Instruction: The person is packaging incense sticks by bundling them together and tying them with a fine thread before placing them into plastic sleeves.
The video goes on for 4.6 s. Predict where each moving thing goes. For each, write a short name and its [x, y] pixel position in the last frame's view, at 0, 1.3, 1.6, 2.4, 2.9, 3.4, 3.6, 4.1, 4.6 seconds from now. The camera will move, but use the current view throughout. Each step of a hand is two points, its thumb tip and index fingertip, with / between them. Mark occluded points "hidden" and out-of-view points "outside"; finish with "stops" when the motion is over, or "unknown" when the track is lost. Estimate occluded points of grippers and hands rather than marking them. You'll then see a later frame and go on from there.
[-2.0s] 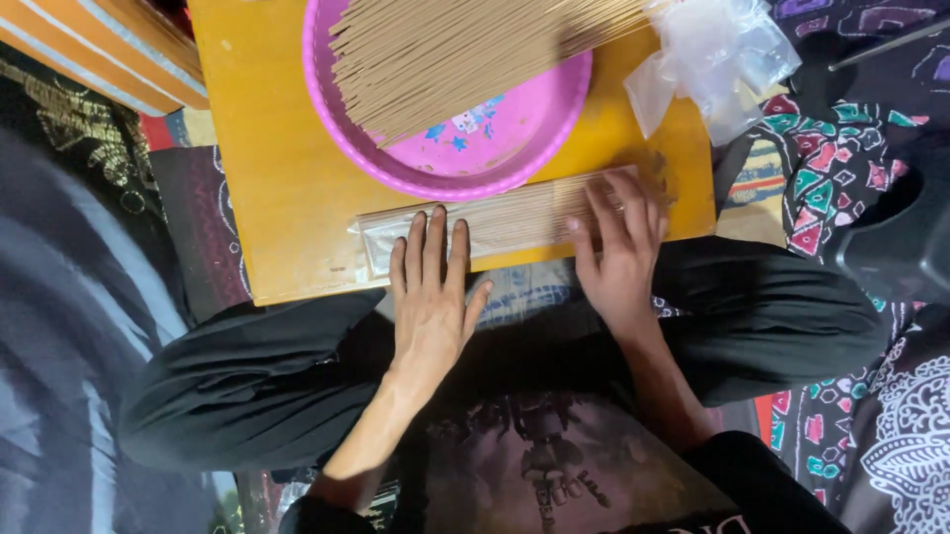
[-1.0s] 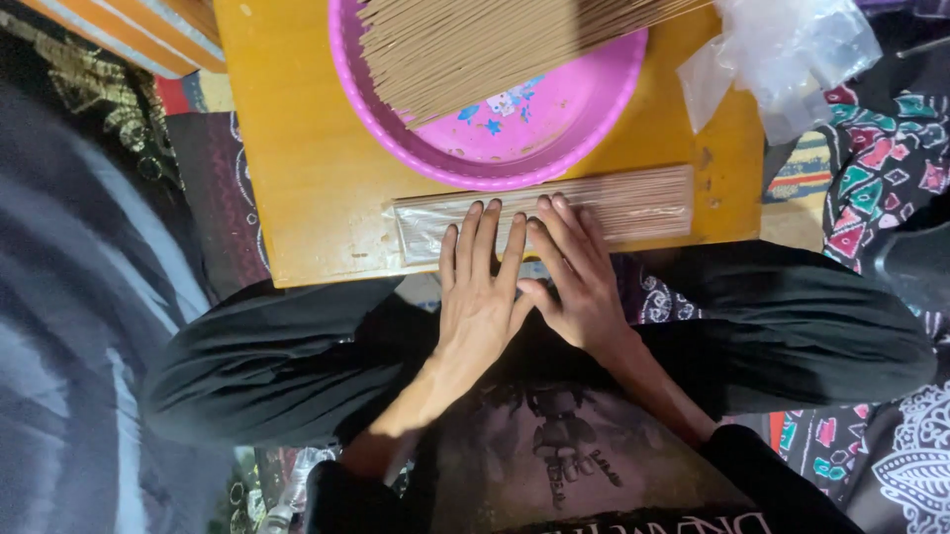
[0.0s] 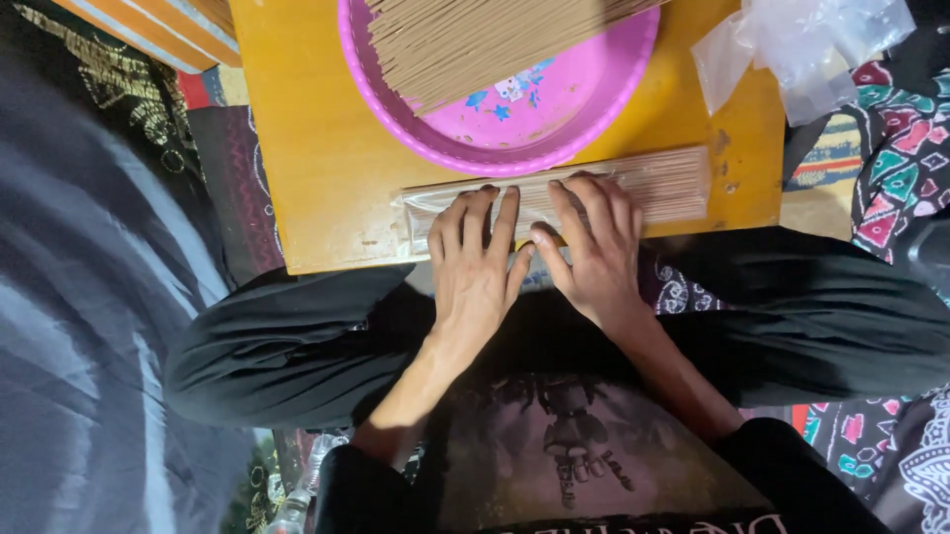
left hand: [537, 241]/[517, 188] [521, 205]/[503, 155] [473, 96]/[468, 57] outside outside outside outside outside outside
right hand: [525, 227]/[547, 184] [636, 30]/[631, 0] outside outside [514, 23]/[526, 29] [515, 39]/[526, 45] [517, 42]/[526, 47] [530, 13]/outside [535, 33]/[538, 31]

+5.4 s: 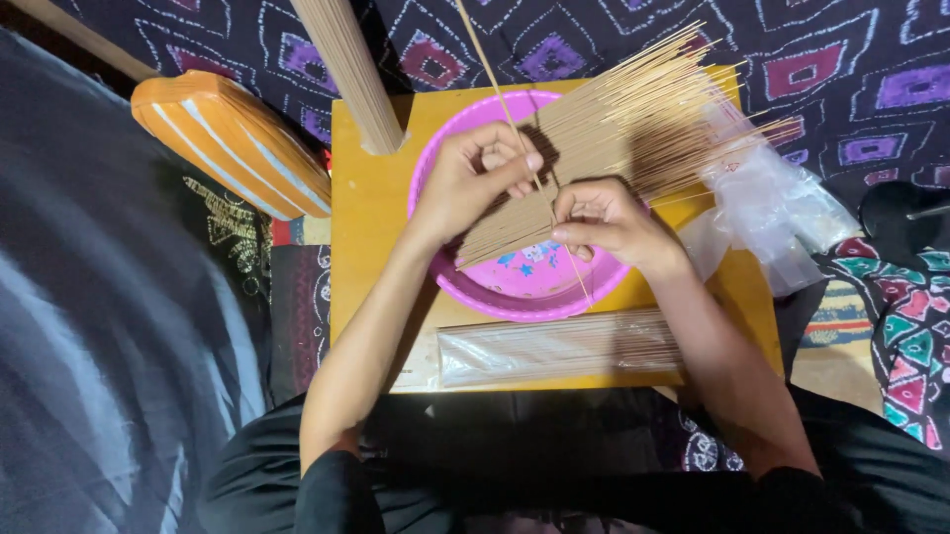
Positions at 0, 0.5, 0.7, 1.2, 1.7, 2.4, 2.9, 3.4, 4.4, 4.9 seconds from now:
single incense stick: [524, 150] [552, 151] [568, 135] [575, 152] [576, 162] [540, 288] [578, 171] [621, 137] [587, 103] [595, 118]
left hand: [535, 165]/[530, 165] [470, 91]/[460, 105] [555, 224]/[536, 194] [560, 261]/[546, 238] [569, 260]/[566, 255] [501, 357]/[507, 359] [550, 246]/[546, 242] [551, 231]/[554, 232] [515, 216]/[520, 220] [516, 222]/[522, 221]
right hand: [559, 240]/[565, 235] [564, 233]/[560, 234] [564, 205]/[567, 210] [564, 225]/[563, 223] [565, 221]/[566, 224] [602, 180]/[585, 189] [568, 232]/[545, 200] [565, 210]/[557, 207] [545, 199]/[542, 190] [685, 117]/[678, 112]

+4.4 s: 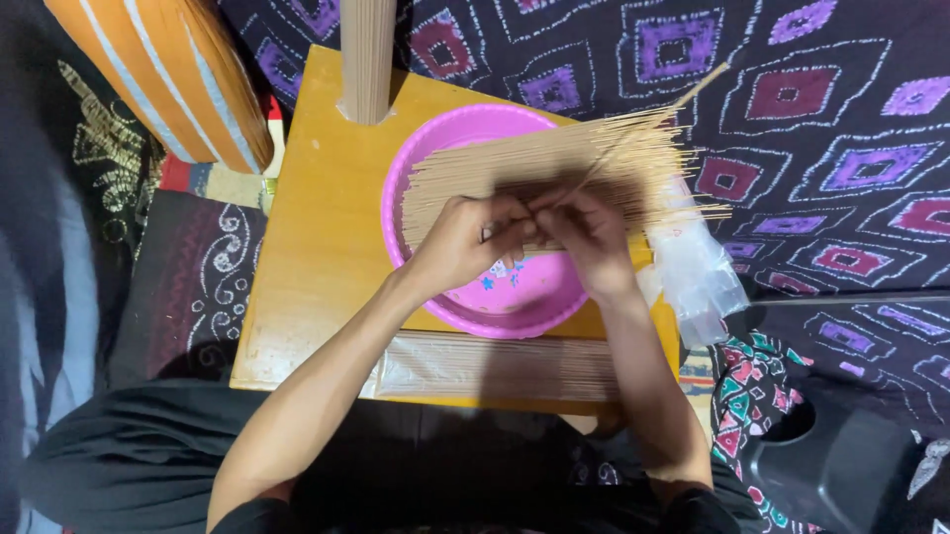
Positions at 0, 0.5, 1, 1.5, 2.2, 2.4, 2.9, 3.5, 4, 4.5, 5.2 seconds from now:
single incense stick: [619, 142] [632, 160] [629, 205] [642, 167] [636, 209] [637, 200] [660, 189] [656, 188] [649, 191] [656, 202] [663, 192]
left hand: [529, 230]/[531, 235] [523, 236]/[530, 236] [523, 238]/[528, 235] [536, 227]/[539, 221] [544, 229]/[545, 219] [541, 226]/[540, 220] [545, 224]/[543, 224] [546, 220]/[540, 206] [547, 230]/[540, 235] [549, 240]/[543, 240] [548, 240]/[543, 232]
right hand: [540, 218]/[538, 209] [673, 180]/[669, 174] [744, 176]/[734, 167] [592, 204]/[592, 185] [542, 228]/[542, 213] [549, 224]/[550, 208] [592, 203]/[583, 195] [585, 206]/[577, 200] [548, 232]/[543, 216] [691, 195]/[692, 190] [561, 231]/[569, 216]

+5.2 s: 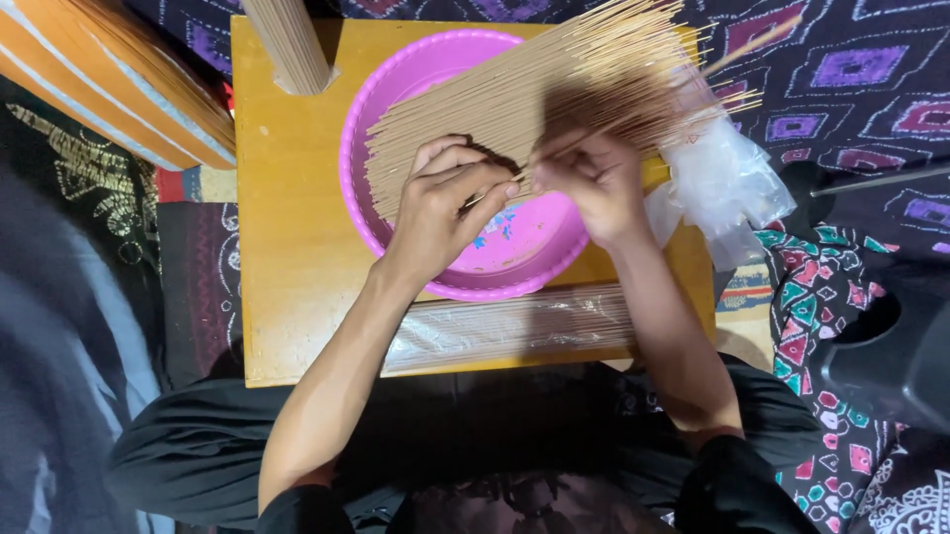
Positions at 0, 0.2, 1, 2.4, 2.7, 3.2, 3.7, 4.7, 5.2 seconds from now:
single incense stick: [641, 107] [638, 110] [637, 107] [614, 112] [611, 97] [635, 125] [635, 106] [645, 99] [615, 119]
right hand: [538, 176]/[542, 159] [527, 176]/[530, 162] [567, 144]/[569, 143] [800, 97]/[767, 83] [560, 164]/[554, 124] [727, 91]/[729, 95] [526, 187]/[519, 168] [547, 168]/[548, 151] [551, 169]/[549, 160]

